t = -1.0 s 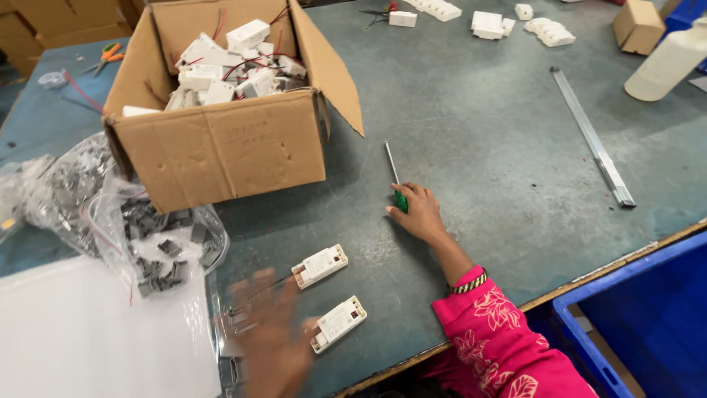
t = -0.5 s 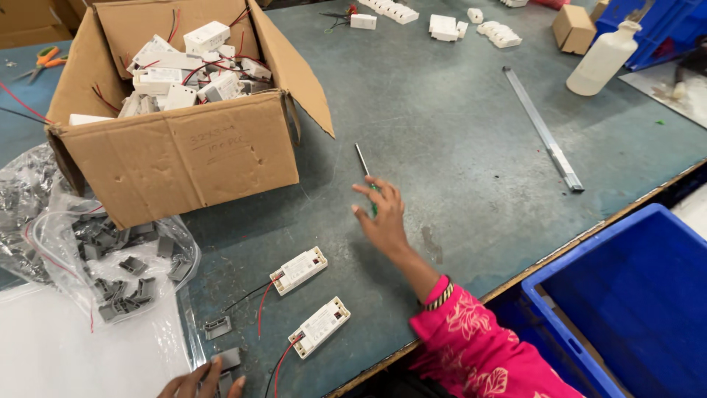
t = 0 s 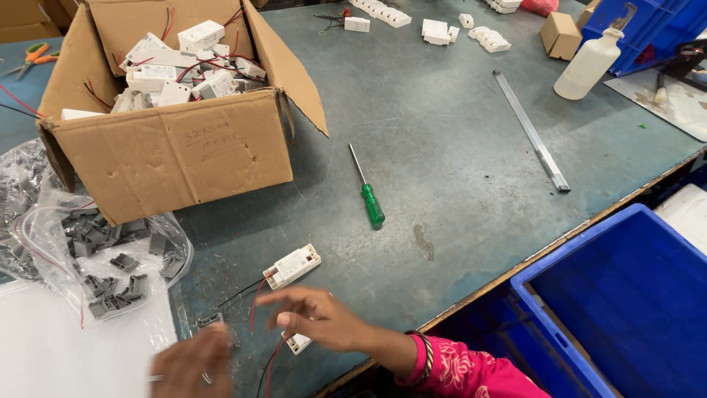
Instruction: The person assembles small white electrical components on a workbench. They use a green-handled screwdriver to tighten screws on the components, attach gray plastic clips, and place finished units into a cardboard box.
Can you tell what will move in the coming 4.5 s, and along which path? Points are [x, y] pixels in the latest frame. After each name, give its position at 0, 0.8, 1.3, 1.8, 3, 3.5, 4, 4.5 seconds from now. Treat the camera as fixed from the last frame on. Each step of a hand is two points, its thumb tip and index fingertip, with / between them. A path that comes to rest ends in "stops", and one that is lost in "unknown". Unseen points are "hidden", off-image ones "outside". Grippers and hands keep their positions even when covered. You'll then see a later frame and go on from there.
green-handled screwdriver: [367, 189] [367, 189] [367, 189] [367, 189] [373, 190] [401, 196] [327, 257] hidden
white wired electrical module: [307, 333] [299, 323] [279, 337] [277, 342] [299, 322] [283, 327] [281, 327] [311, 311]
gray plastic clip: [244, 359] [303, 299] [263, 349] [260, 354] [279, 341] [264, 346] [263, 345] hidden
left hand: [226, 341]/[221, 331] [284, 341]/[276, 335] [256, 360]/[254, 361] [267, 382]/[260, 361] [270, 360]/[261, 354] [256, 359]/[251, 359] [252, 355]/[248, 354] [274, 348]/[270, 350]
right hand: [285, 321]/[267, 309] [308, 318]/[292, 285] [277, 362]/[249, 340] [278, 354]/[256, 342] [373, 193]/[375, 187] [440, 189]/[407, 207] [319, 233]/[309, 265] [265, 326]/[287, 335]

